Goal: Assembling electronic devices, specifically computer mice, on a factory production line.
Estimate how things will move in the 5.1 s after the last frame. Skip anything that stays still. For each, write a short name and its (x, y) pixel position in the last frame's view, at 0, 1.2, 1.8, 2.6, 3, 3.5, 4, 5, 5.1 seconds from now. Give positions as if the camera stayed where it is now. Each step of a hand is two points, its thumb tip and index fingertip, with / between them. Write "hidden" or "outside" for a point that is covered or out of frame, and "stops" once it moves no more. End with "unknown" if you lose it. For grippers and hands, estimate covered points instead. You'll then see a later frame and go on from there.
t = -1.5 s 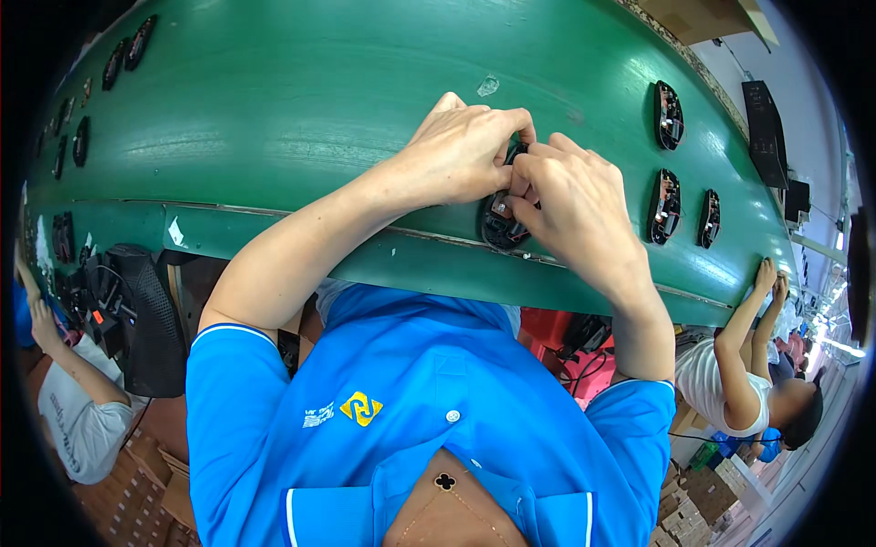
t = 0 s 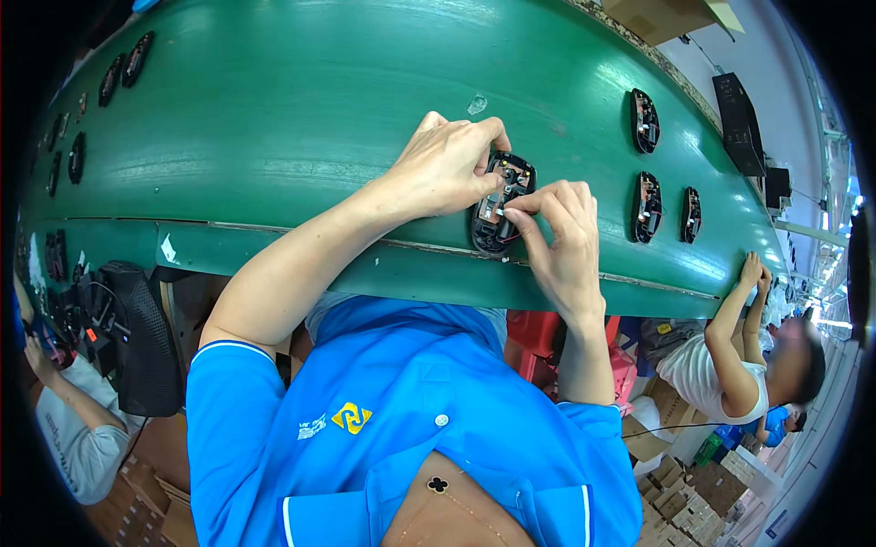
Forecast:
open black mouse base with circuit board: (501, 202) (481, 190) (483, 192) (485, 192) (485, 194) (487, 187) (481, 175) (518, 144) (518, 144)
left hand: (494, 177)/(497, 156) (472, 168)/(473, 148) (475, 165)/(482, 145) (477, 167)/(480, 146) (481, 168)/(483, 147) (486, 158)/(487, 140) (444, 120)/(449, 103) (409, 119)/(416, 91) (409, 119)/(417, 91)
right hand: (516, 217)/(513, 207) (502, 202)/(505, 196) (488, 201)/(498, 198) (498, 194)/(510, 190) (488, 202)/(497, 197) (493, 196)/(504, 191) (437, 200)/(465, 134) (358, 237)/(337, 220) (357, 242)/(336, 224)

